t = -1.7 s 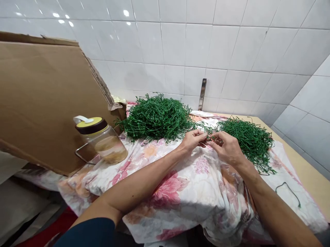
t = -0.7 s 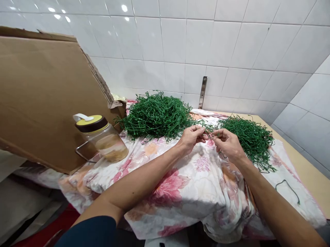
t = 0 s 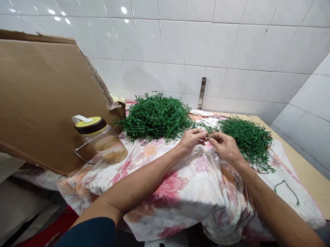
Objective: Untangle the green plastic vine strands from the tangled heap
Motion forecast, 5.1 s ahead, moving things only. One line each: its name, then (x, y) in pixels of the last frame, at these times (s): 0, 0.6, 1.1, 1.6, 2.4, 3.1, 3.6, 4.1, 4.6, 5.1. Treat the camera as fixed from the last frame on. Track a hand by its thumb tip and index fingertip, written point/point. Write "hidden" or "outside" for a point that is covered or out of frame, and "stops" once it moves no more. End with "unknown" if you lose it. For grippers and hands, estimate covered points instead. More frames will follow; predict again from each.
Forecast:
left hand: (210, 133)/(207, 136) (210, 132)/(208, 134) (208, 138)/(209, 137) (210, 135)/(210, 137) (204, 131)/(203, 131) (208, 133)/(205, 135) (209, 135)/(207, 137) (202, 131)/(198, 135) (208, 133)/(203, 137) (212, 139)/(208, 141)
right hand: (209, 139)/(211, 142) (212, 135)/(215, 140) (214, 133)/(215, 136) (212, 135)/(214, 138) (210, 139)/(211, 141) (216, 132)/(215, 136) (207, 139)/(208, 144) (203, 146)/(203, 152) (234, 127)/(238, 120) (208, 139)/(210, 141)

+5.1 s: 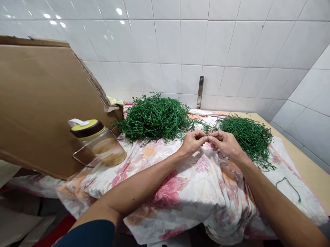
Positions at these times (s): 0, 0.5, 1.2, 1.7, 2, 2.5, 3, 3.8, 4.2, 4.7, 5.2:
left hand: (211, 138)/(207, 140) (212, 140)/(208, 140) (210, 136)/(205, 139) (207, 130)/(204, 134) (205, 129)/(202, 131) (210, 134)/(206, 137) (209, 132)/(206, 136) (206, 130)/(201, 133) (208, 131)/(202, 135) (209, 133)/(204, 137) (206, 132)/(201, 136)

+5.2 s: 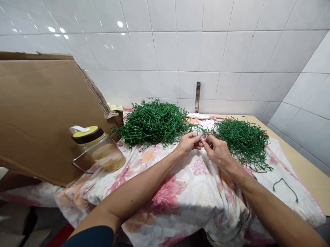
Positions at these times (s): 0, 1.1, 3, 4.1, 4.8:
small tangle of green plastic vine strands: (203, 132) (202, 130) (216, 122) (233, 112) (241, 108)
single looped green vine strand: hidden hidden (210, 194) (209, 164) hidden
left hand: (203, 136)/(199, 140) (201, 132)/(199, 134) (188, 138)/(189, 136) (214, 169)/(209, 168) unknown
right hand: (205, 143)/(205, 145) (233, 128)/(231, 124) (232, 116)/(224, 121) (250, 107)/(242, 111) (259, 104)/(252, 107)

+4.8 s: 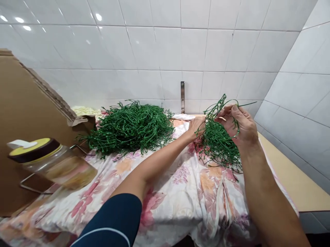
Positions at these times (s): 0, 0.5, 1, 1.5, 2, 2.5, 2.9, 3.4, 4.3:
small tangle of green plastic vine strands: (218, 111) (206, 119) (206, 118) (199, 126) (188, 126) (188, 129) (203, 132) (205, 133) (201, 129)
right hand: (234, 107)/(228, 110) (219, 112)/(212, 115) (220, 112)/(213, 115) (207, 119)/(203, 123) (212, 117)/(211, 120) (212, 118)/(214, 119) (212, 115)/(213, 116) (212, 114)/(214, 116) (214, 111)/(217, 113)

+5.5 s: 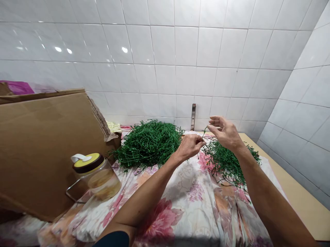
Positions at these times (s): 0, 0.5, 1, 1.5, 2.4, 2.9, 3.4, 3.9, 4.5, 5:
small tangle of green plastic vine strands: (207, 143) (201, 133) (203, 133) (208, 135) (208, 140) (207, 139) (209, 139) (206, 141) (208, 136) (207, 133)
left hand: (206, 143)/(203, 147) (204, 132)/(201, 137) (204, 130)/(201, 138) (213, 140)/(207, 144) (215, 148)/(208, 152) (210, 138)/(205, 142) (212, 140)/(204, 144) (213, 152)/(202, 153) (209, 137)/(201, 142) (205, 133)/(200, 139)
right hand: (207, 127)/(210, 119) (208, 134)/(205, 135) (211, 140)/(209, 138) (218, 132)/(216, 134) (217, 133)/(214, 135) (218, 132)/(214, 134) (218, 131)/(213, 135) (216, 134)/(212, 138) (217, 128)/(214, 129) (208, 141)/(207, 141)

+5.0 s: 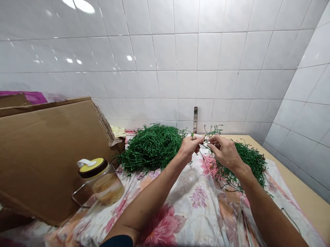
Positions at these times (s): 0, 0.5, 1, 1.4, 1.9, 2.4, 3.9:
small tangle of green plastic vine strands: (208, 137) (212, 140) (213, 144) (211, 146) (211, 145) (212, 141) (209, 140)
left hand: (207, 137)/(202, 143) (211, 139)/(204, 146) (215, 143)/(207, 150) (213, 141)/(205, 147) (212, 140)/(204, 147) (214, 142)/(208, 148) (208, 149)/(207, 153)
right hand: (209, 145)/(209, 145) (213, 146)/(211, 147) (213, 148)/(210, 147) (210, 152)/(212, 157) (212, 148)/(208, 147) (213, 146)/(211, 150) (211, 148)/(209, 150)

